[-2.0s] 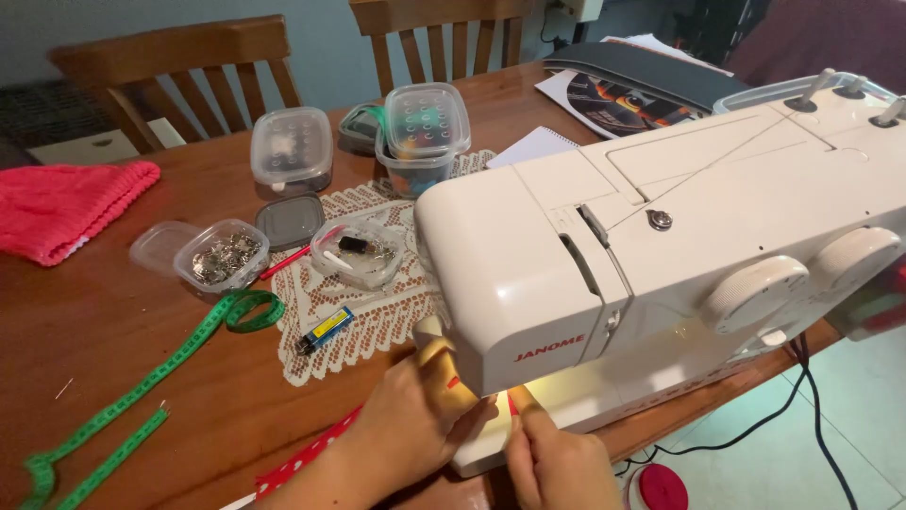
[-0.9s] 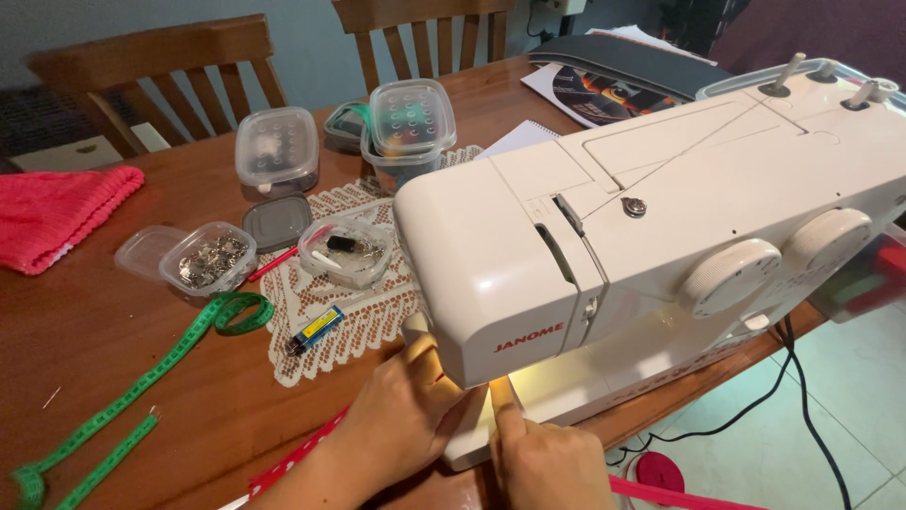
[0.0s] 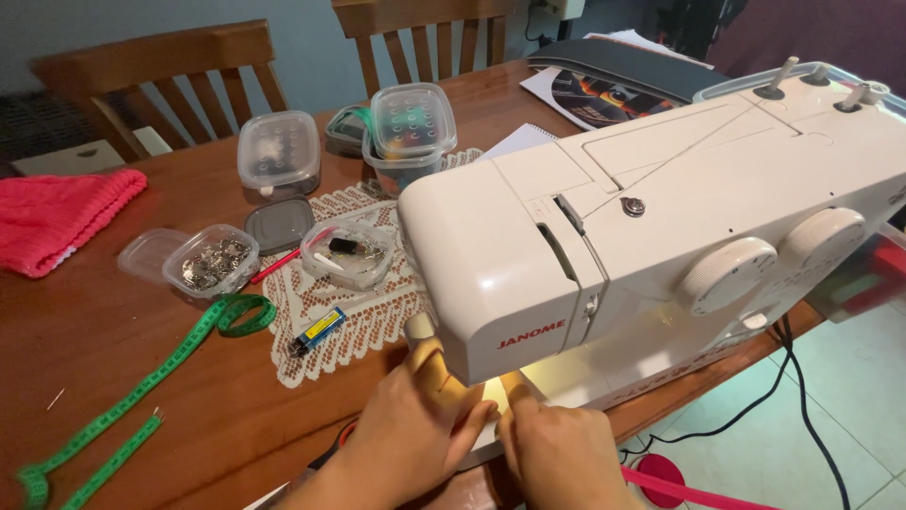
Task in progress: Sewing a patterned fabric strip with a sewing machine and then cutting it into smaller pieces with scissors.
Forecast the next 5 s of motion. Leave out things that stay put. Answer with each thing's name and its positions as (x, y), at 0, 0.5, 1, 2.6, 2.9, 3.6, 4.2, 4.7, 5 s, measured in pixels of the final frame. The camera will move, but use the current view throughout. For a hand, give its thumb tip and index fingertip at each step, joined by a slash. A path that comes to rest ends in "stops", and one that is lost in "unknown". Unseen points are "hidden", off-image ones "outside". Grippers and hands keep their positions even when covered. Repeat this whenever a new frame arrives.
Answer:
red fabric strip with white hearts: hidden hidden hidden (407, 450) (389, 447) (389, 447) (399, 441) (414, 439) (435, 452)
pink ribbon: (679, 492) (680, 489) (681, 489) (599, 446) stops
black and orange scissors: (323, 458) (323, 458) (323, 458) hidden (340, 448) (269, 418) stops
left hand: (487, 407)/(462, 404) (490, 410)/(479, 373) (492, 410)/(476, 381) (430, 368)/(437, 367) (333, 464)/(345, 443) (263, 435)/(268, 414) (389, 414)/(438, 365) (432, 429)/(451, 374) (473, 478)/(473, 386)
right hand: (509, 410)/(528, 416) (508, 409)/(520, 391) (511, 407)/(525, 403) unknown

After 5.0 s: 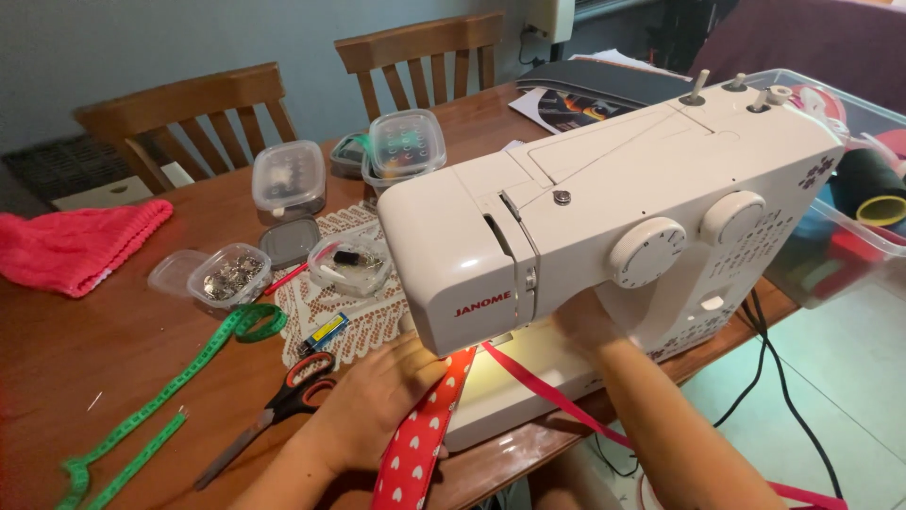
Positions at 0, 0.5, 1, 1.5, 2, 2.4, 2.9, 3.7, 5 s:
red fabric strip with white hearts: (422, 428) (468, 447) (481, 438) (500, 447) (490, 443) (479, 441) (468, 436) (468, 437) (480, 432)
pink ribbon: (566, 404) (696, 438) (703, 488) (690, 483) (681, 466) (683, 461) (682, 473) (689, 472) (700, 472)
left hand: (455, 449)/(454, 367) (479, 430)/(473, 368) (527, 454)/(486, 366) (501, 438)/(493, 362) (475, 454)/(489, 369) (479, 444)/(486, 369) (392, 305)/(409, 312) (467, 378)/(469, 361) (430, 424)/(486, 361)
right hand: (528, 319)/(530, 337) (515, 350)/(530, 347) (507, 385)/(492, 359) (511, 392)/(492, 362) (516, 421)/(500, 365) (508, 429)/(495, 368) (514, 445)/(504, 393) (511, 452)/(499, 388) (499, 405)/(498, 365)

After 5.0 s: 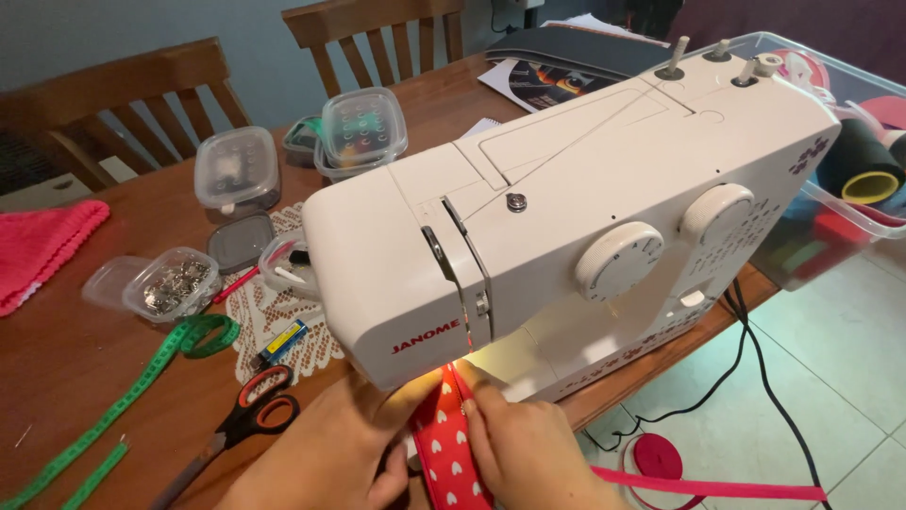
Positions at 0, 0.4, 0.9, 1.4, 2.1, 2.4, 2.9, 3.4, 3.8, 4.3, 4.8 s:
red fabric strip with white hearts: (447, 442) (457, 447) (454, 448) (454, 449) (454, 455) (454, 455) (456, 453) (462, 453) (470, 449) (464, 451) (462, 451)
pink ribbon: (679, 486) (664, 489) (665, 465) (663, 463) (663, 465) (663, 464) (661, 461) (667, 460) (663, 476) (664, 466) (663, 461)
left hand: (389, 441)/(448, 370) (439, 442)/(442, 384) (453, 464)/(445, 385) (447, 455)/(446, 380) (451, 447)/(449, 377) (450, 451)/(445, 377) (452, 445)/(447, 378) (450, 448)/(439, 372) (445, 435)/(443, 386) (449, 445)/(445, 387) (451, 442)/(446, 383)
right hand: (468, 410)/(468, 365) (478, 407)/(455, 371) (481, 438)/(468, 378) (481, 428)/(464, 374) (480, 428)/(468, 376) (481, 427)/(467, 373) (482, 420)/(481, 392) (479, 405)/(498, 416) (484, 398)/(464, 370) (491, 424)/(472, 374) (484, 417)/(470, 381)

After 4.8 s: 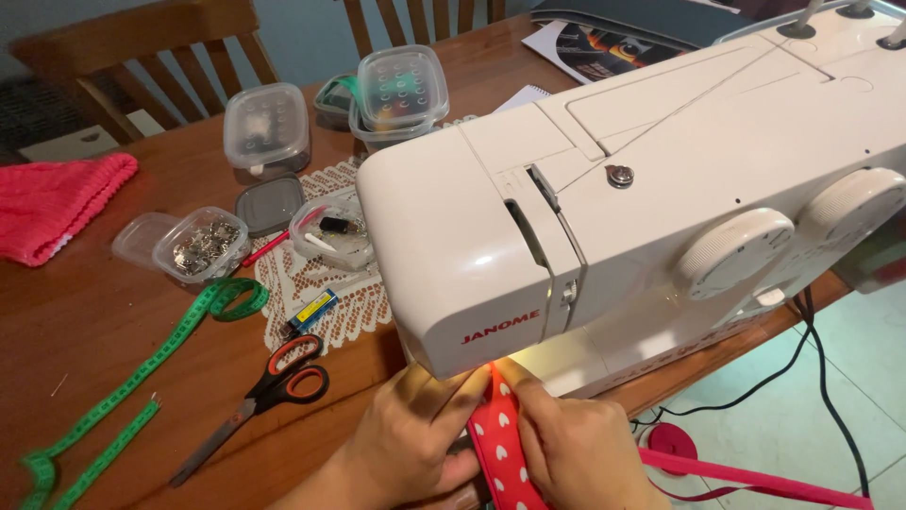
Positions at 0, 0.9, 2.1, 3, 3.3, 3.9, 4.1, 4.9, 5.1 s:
pink ribbon: (722, 473) (720, 469) (734, 478) (730, 466) (732, 466) (733, 495) (733, 483) (732, 474) (732, 474)
right hand: (522, 409)/(508, 370) (513, 396)/(534, 408) (530, 422)/(507, 366) (520, 405)/(511, 366) (519, 396)/(520, 381) (536, 409)/(510, 368) (531, 433)/(513, 368) (526, 437)/(509, 361) (513, 439)/(506, 359)

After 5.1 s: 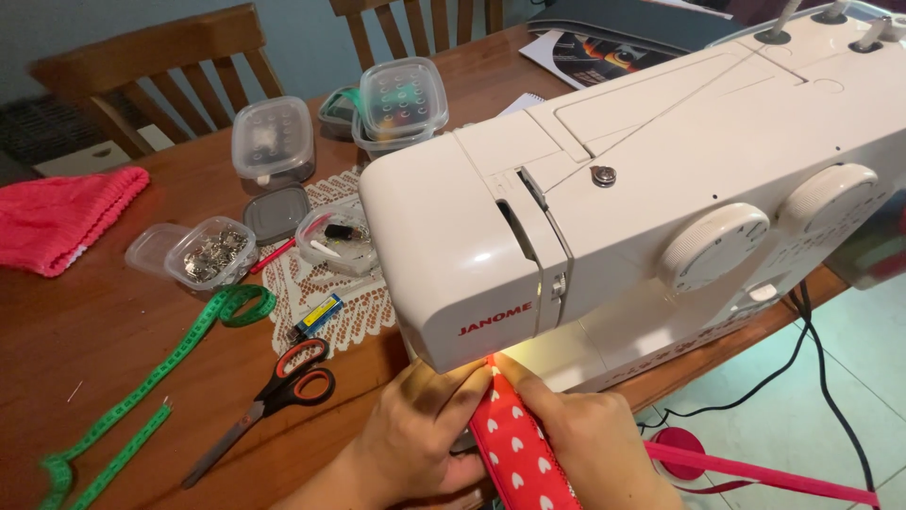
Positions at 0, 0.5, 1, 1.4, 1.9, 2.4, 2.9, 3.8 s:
pink ribbon: (729, 466) (727, 467) (730, 484) (730, 488) (735, 472) (732, 472) (731, 476) (722, 481)
left hand: (497, 440)/(486, 372) (487, 430)/(480, 369) (501, 437)/(493, 381) (494, 443)/(496, 385) (515, 461)/(497, 383) (509, 456)/(497, 378) (502, 449)/(486, 370) (522, 506)/(498, 384)
right hand: (515, 436)/(507, 359) (518, 427)/(516, 367) (529, 391)/(511, 357) (539, 406)/(514, 369) (534, 429)/(511, 365) (537, 431)/(509, 360) (524, 440)/(508, 357) (534, 405)/(510, 367)

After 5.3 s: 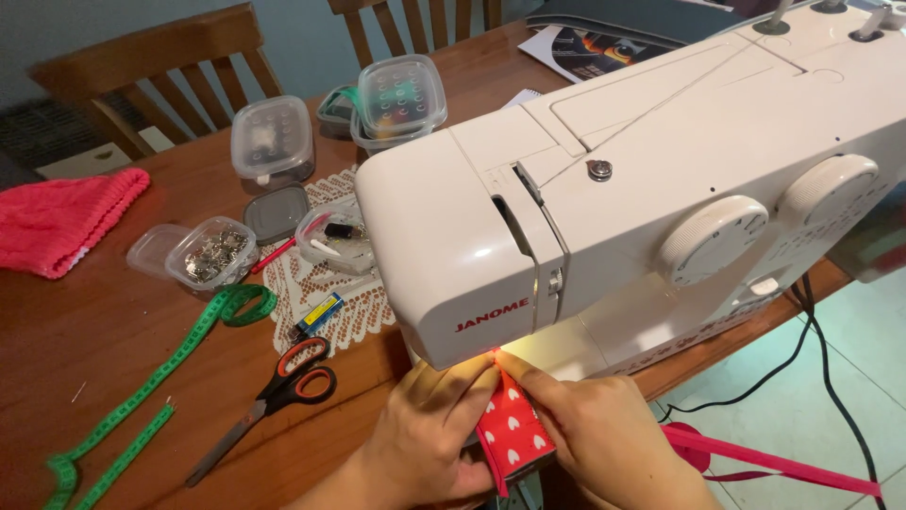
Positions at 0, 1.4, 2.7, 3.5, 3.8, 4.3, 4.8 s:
red fabric strip with white hearts: (512, 425) (506, 411) (500, 416) (498, 411) (495, 406) (500, 396) (500, 396)
pink ribbon: (743, 455) (727, 486) (740, 468) (740, 468) (736, 464) (738, 469) (723, 476)
left hand: (513, 451)/(498, 371) (526, 464)/(498, 372) (499, 436)/(496, 371) (507, 432)/(493, 364) stops
right hand: (528, 411)/(504, 354) (534, 392)/(505, 356) (528, 411)/(509, 358) (521, 401)/(503, 353) (519, 393)/(504, 351) (522, 380)/(537, 388) (530, 392)/(504, 358)

